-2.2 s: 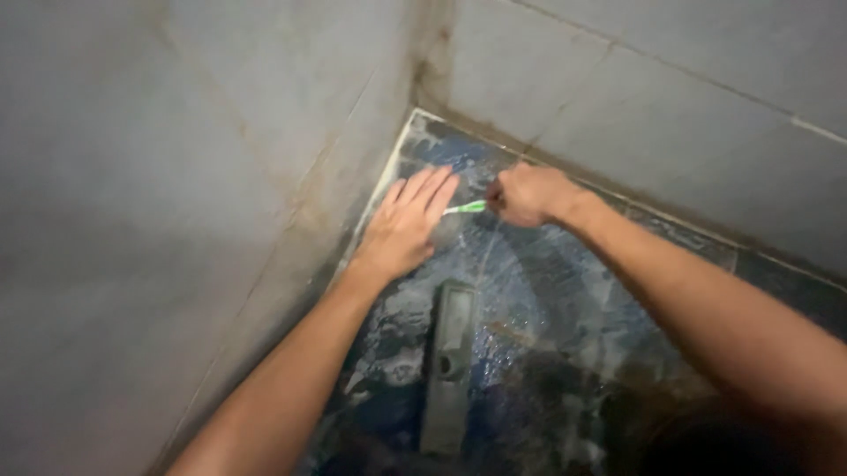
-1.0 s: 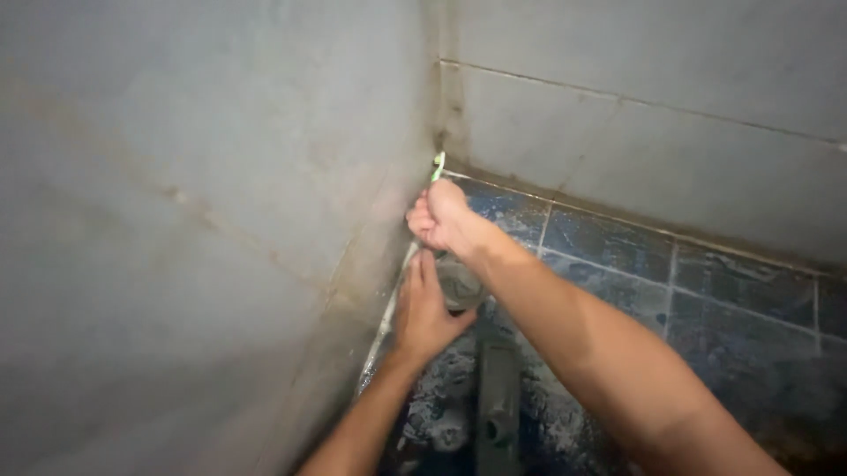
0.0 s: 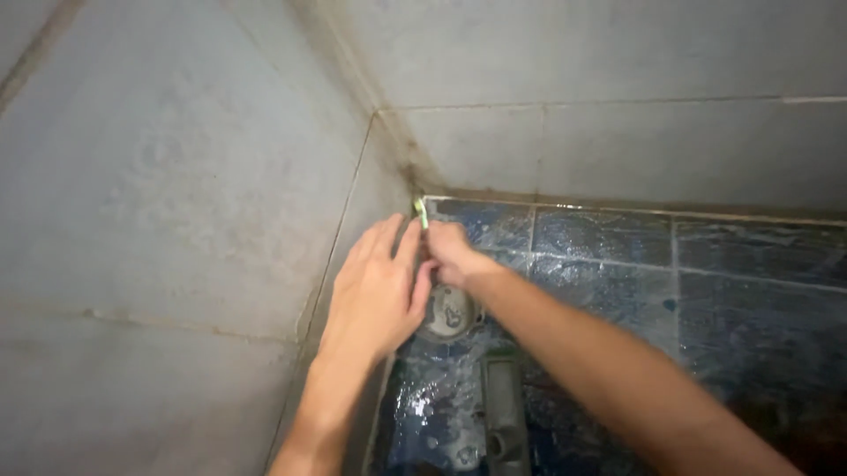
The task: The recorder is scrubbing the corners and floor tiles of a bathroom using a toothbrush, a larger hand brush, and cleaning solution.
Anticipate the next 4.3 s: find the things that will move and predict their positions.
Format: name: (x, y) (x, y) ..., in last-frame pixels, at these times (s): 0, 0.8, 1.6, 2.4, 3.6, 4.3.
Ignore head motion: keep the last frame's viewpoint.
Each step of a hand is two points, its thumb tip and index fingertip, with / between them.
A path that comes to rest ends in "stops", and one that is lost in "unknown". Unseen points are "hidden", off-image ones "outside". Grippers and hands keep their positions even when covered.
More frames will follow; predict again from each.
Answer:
green and white toothbrush: (425, 222) (427, 219) (409, 197) (411, 203) (422, 220) (462, 241)
left hand: (425, 266)/(412, 220) (401, 248)/(400, 196) (418, 261)/(401, 201) (411, 262)/(395, 205) (408, 251)/(386, 194) (465, 363)/(406, 288)
right hand: (418, 224)/(408, 231) (420, 225)/(414, 225) (401, 207)/(395, 208) (403, 200)/(380, 209) (417, 230)/(410, 232) (478, 254)/(480, 244)

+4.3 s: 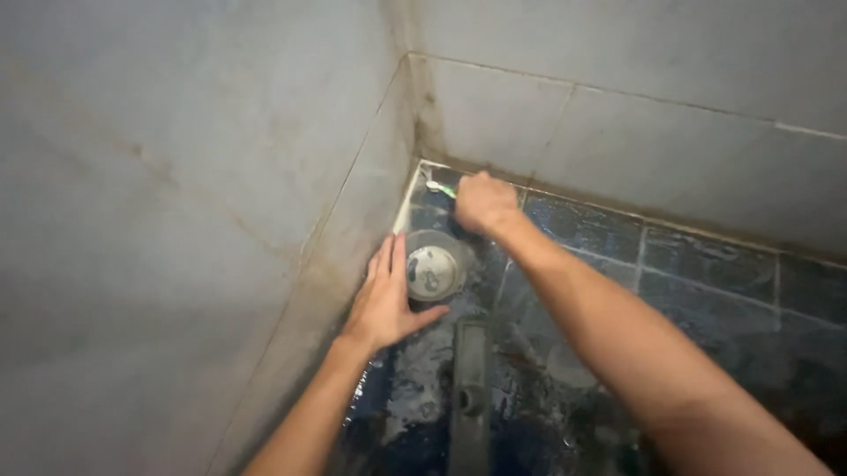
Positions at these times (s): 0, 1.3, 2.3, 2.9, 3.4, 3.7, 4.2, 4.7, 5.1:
green and white toothbrush: (451, 193) (442, 185) (463, 195) (432, 201) (426, 215) (426, 212) (434, 202) (454, 180) (493, 174)
small round plastic bowl: (433, 267) (409, 280) (413, 282) (415, 283) (412, 283) (415, 284) (416, 284) (416, 281) (424, 273)
left hand: (444, 314)/(394, 231) (427, 312)/(371, 248) (423, 321)/(385, 249) (425, 325)/(387, 249) (437, 319)/(383, 247) (437, 314)/(384, 250) (440, 315)/(383, 249) (440, 311)/(383, 244) (448, 302)/(388, 235)
right hand: (466, 209)/(468, 199) (458, 199)/(461, 194) (472, 203)/(484, 204) (444, 205)/(455, 205) (438, 211)/(445, 212) (446, 217)/(447, 219) (441, 207)/(450, 211) (459, 187)/(465, 190) (501, 181)/(508, 181)

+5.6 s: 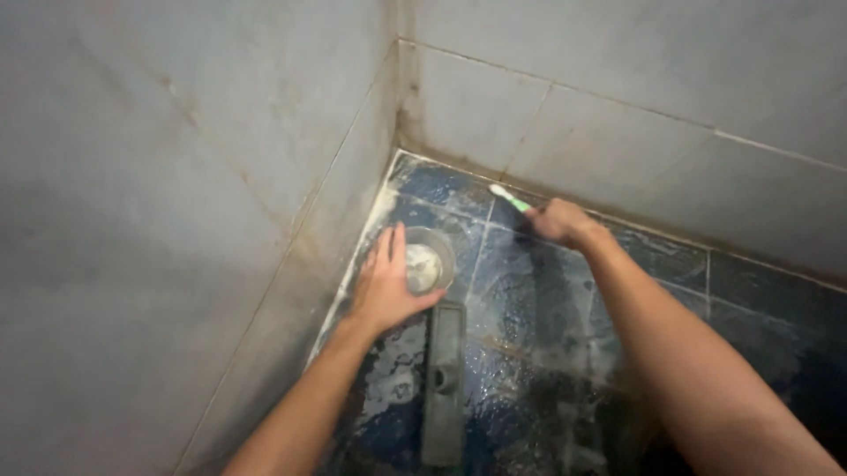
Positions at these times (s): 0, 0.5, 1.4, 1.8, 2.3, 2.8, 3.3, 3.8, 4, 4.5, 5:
green and white toothbrush: (520, 206) (498, 208) (446, 306) (487, 237) (468, 226) (479, 225) (464, 228) (452, 230) (467, 223) (469, 241) (467, 253)
small round plastic bowl: (422, 262) (431, 271) (421, 282) (413, 267) (414, 267) (411, 266) (404, 274) stops
left hand: (441, 295)/(395, 223) (441, 313)/(422, 225) (421, 318)/(439, 245) (430, 297)/(388, 231) (429, 297)/(389, 233) (426, 297)/(384, 234) (428, 294)/(395, 234) (429, 295)/(400, 232) (430, 297)/(399, 232) (426, 296)/(397, 233) (422, 299)/(396, 236)
right hand: (523, 213)/(538, 221) (512, 220)/(512, 222) (467, 313)/(465, 311) (497, 245)/(498, 242) (483, 242)/(483, 239) (485, 248)/(485, 244) (472, 245)/(470, 243) (464, 246)/(461, 244) (480, 242)/(478, 238) (482, 259)/(480, 256) (481, 279)/(475, 265)

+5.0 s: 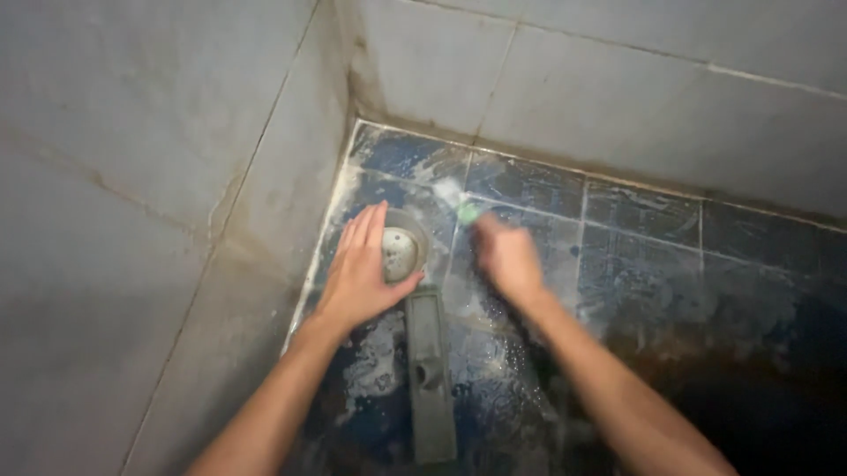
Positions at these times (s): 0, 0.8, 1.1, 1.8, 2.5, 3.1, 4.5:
green and white toothbrush: (467, 212) (415, 197) (413, 177) (400, 160) (483, 179) (509, 179) (527, 206)
small round plastic bowl: (396, 249) (404, 261) (405, 269) (404, 272) (394, 271) (391, 296) (399, 302)
left hand: (417, 275)/(379, 201) (415, 296)/(395, 214) (418, 307)/(401, 223) (417, 312)/(400, 226) (413, 309)/(390, 228) (411, 332)/(375, 257) (416, 339)/(388, 259)
right hand: (485, 241)/(477, 225) (435, 219)/(426, 212) (434, 198)/(431, 192) (418, 173)/(414, 170) (490, 203)/(486, 201) (519, 208)/(514, 202) (533, 229)/(533, 225)

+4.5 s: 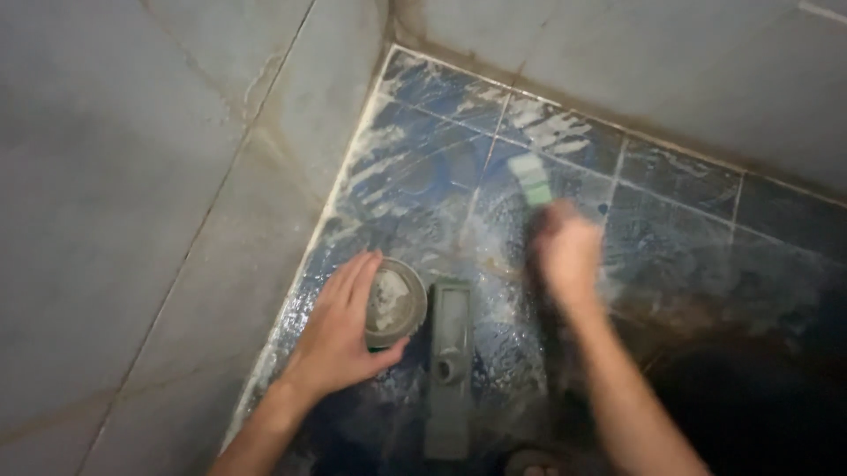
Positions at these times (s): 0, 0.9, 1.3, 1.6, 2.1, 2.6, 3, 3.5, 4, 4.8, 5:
green and white toothbrush: (537, 193) (447, 237) (494, 181) (479, 223) (482, 304) (438, 312) (518, 242) (478, 218) (416, 239) (468, 129) (483, 139)
small round plastic bowl: (386, 303) (383, 306) (390, 311) (395, 304) (391, 288) (393, 290) (382, 285) (385, 295) (388, 289) (396, 300) (395, 296)
left hand: (401, 341)/(377, 255) (399, 346)/(382, 257) (405, 354)/(383, 263) (410, 343)/(383, 252) (406, 332)/(392, 244) (402, 333)/(387, 244) (408, 321)/(356, 239) (400, 340)/(366, 248) (402, 334)/(366, 246) (412, 345)/(376, 255) (412, 342)/(373, 253)
right hand: (539, 220)/(540, 216) (494, 252)/(487, 242) (511, 209)/(501, 197) (505, 251)/(497, 241) (508, 321)/(510, 310) (464, 328)/(462, 321) (536, 260)/(535, 245) (500, 234)/(493, 231) (442, 256)/(431, 244) (487, 160)/(472, 141) (500, 165)/(491, 159)

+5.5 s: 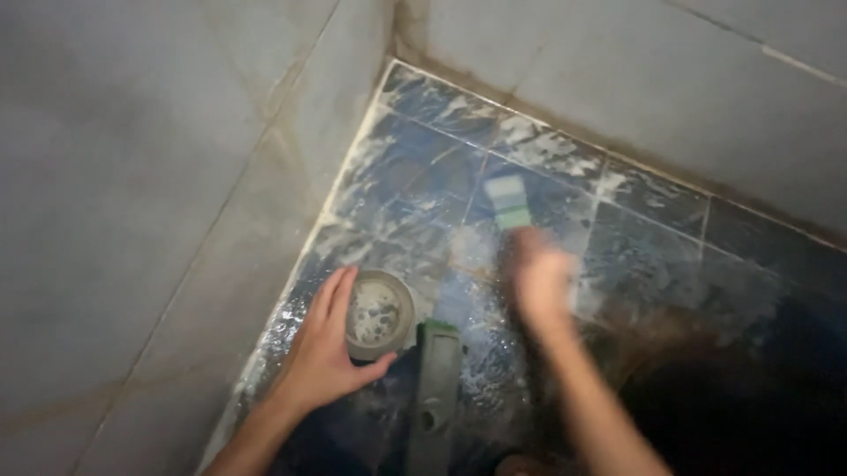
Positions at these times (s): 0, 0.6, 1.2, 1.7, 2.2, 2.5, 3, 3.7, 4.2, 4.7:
green and white toothbrush: (512, 216) (610, 233) (459, 278) (620, 244) (567, 223) (470, 217) (470, 187) (534, 254) (471, 255) (552, 339)
small round plastic bowl: (375, 313) (371, 311) (379, 300) (375, 301) (380, 312) (384, 300) (384, 262) (388, 250) (370, 250) (383, 305)
left hand: (390, 356)/(351, 267) (384, 355)/(348, 265) (389, 343)/(356, 254) (387, 345)/(353, 256) (395, 354)/(357, 267) (400, 340)/(361, 258) (400, 305)/(363, 219) (391, 290)/(373, 200) (357, 288)/(366, 200) (370, 346)/(383, 257)
right hand: (525, 252)/(518, 238) (588, 254)/(572, 263) (482, 311)/(479, 300) (594, 265)/(584, 262) (569, 245)/(563, 234) (469, 241)/(472, 237) (470, 212)/(471, 211) (539, 289)/(530, 262) (477, 296)/(479, 275) (555, 372)/(562, 356)

